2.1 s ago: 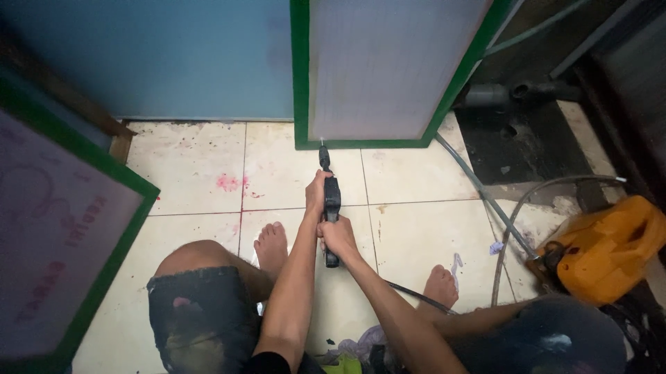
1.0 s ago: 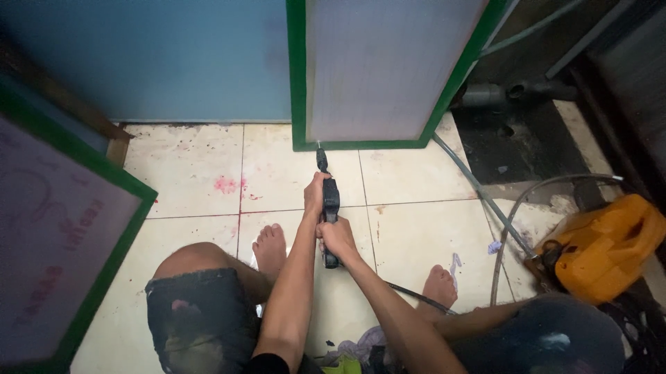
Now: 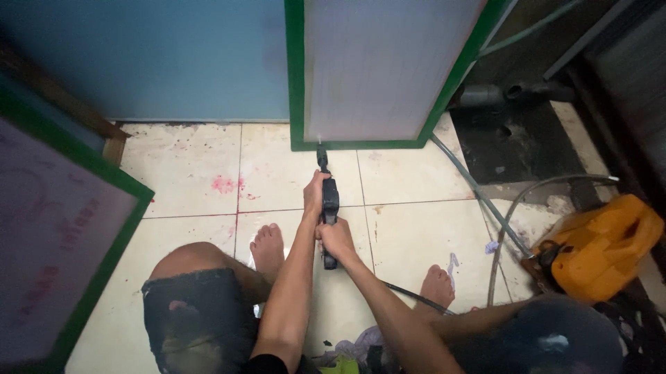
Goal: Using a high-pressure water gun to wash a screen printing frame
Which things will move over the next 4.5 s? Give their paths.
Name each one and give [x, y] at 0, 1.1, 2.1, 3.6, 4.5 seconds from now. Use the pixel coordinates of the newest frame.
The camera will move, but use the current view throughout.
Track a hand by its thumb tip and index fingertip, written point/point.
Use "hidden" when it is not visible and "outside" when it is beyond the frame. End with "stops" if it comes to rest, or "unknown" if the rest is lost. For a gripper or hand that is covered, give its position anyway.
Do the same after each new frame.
black pressure washer spray gun: [330, 204] [342, 209] [351, 208] [354, 211] [381, 217]
left hand: [332, 173]/[321, 172] [356, 180]/[352, 183] [364, 180]/[360, 181] [370, 181]/[366, 176] [405, 191]/[394, 179]
right hand: [317, 233]/[318, 234] [324, 232]/[323, 233] [330, 234]/[327, 237] [337, 232]/[334, 234] [358, 234]/[356, 239]

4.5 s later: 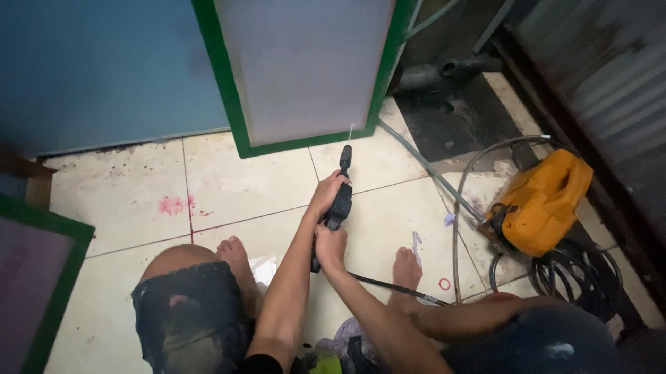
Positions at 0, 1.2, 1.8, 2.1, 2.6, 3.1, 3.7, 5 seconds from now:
black pressure washer spray gun: [337, 210] [333, 206] [330, 205] [328, 205] [321, 207] [313, 209] [299, 210] [297, 209]
left hand: [355, 180]/[346, 170] [335, 176]/[321, 172] [329, 173]/[316, 169] [329, 174]/[317, 170] [322, 174]/[313, 172] [303, 180]/[287, 180] [293, 179]/[286, 175] [291, 178]/[282, 175]
right hand: [317, 231]/[316, 237] [316, 234]/[315, 234] [314, 234]/[312, 234] [312, 234]/[311, 238] [305, 237]/[304, 239] [304, 241]/[305, 239] [289, 243]/[289, 242] [286, 244]/[286, 242]

